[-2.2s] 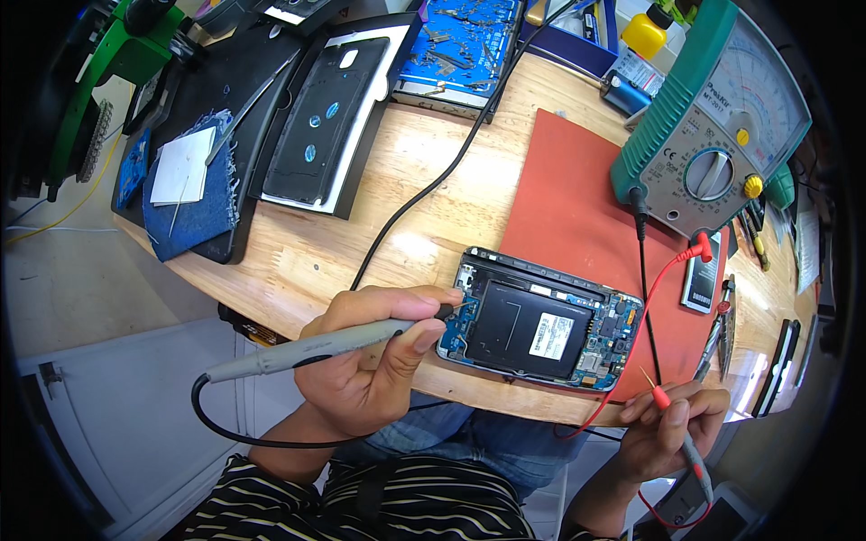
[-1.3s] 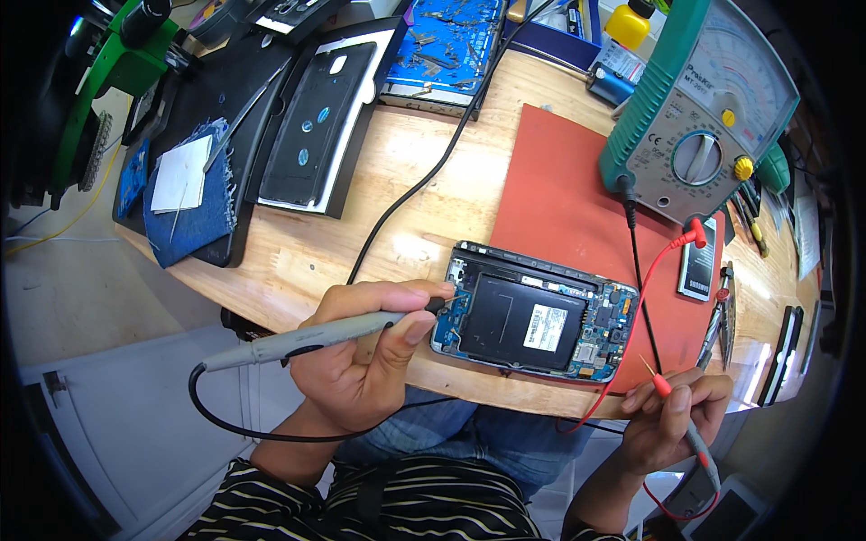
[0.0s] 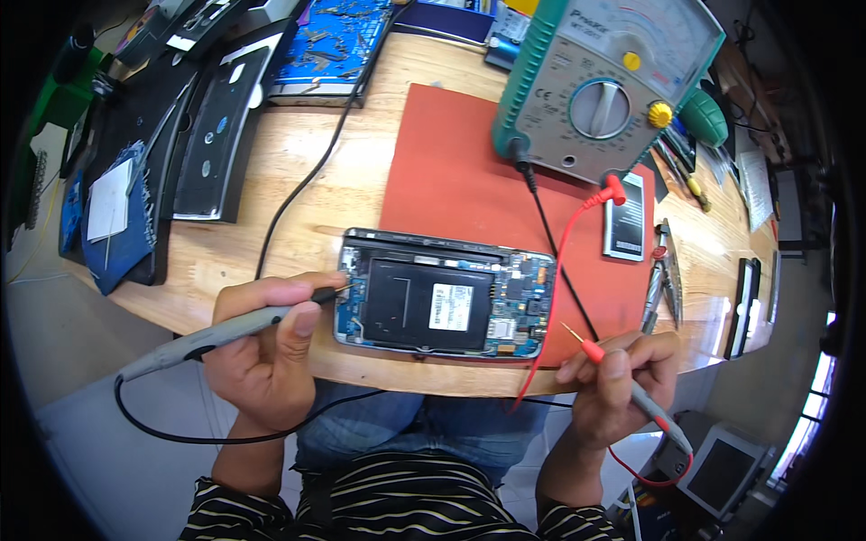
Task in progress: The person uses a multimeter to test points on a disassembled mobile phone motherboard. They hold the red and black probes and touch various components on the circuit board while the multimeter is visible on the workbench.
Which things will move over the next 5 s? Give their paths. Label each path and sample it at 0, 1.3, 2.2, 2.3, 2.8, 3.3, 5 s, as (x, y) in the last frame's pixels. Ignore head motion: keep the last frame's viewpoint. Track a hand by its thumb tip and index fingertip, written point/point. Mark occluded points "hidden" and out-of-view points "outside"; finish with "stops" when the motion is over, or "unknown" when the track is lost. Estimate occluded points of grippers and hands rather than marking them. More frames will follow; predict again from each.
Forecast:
grey multimeter probe with red tip: (640, 396) (621, 394) (618, 395) (617, 396) (611, 397) (618, 395) (611, 396)
right hand: (616, 351)/(627, 358) (581, 340)/(601, 349) (570, 335)/(592, 348) (569, 335)/(591, 348) (562, 333)/(582, 351) (569, 333)/(590, 348) (559, 333)/(580, 349)

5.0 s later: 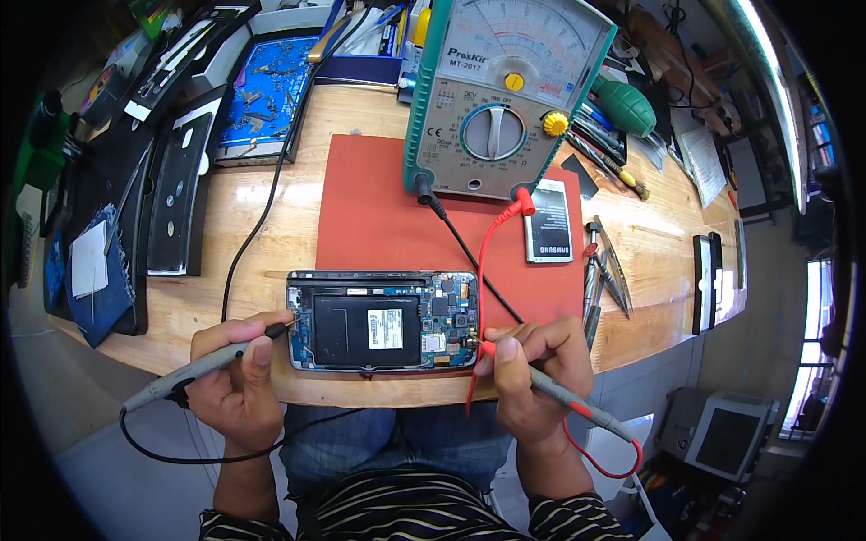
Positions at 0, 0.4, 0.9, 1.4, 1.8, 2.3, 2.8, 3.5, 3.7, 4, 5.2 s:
grey multimeter probe with red tip: (556, 391) (558, 391) (557, 390) (556, 391) (556, 390) (559, 391) (558, 391) (556, 390) (558, 390) (576, 391) (542, 404)
right hand: (495, 339)/(519, 352) (498, 339)/(522, 351) (496, 338)/(521, 351) (495, 339)/(517, 353) (496, 338)/(518, 352) (500, 338)/(522, 352) (498, 338)/(521, 353) (496, 338)/(519, 352) (504, 340)/(526, 352) (519, 350)/(547, 351) (489, 353)/(519, 367)

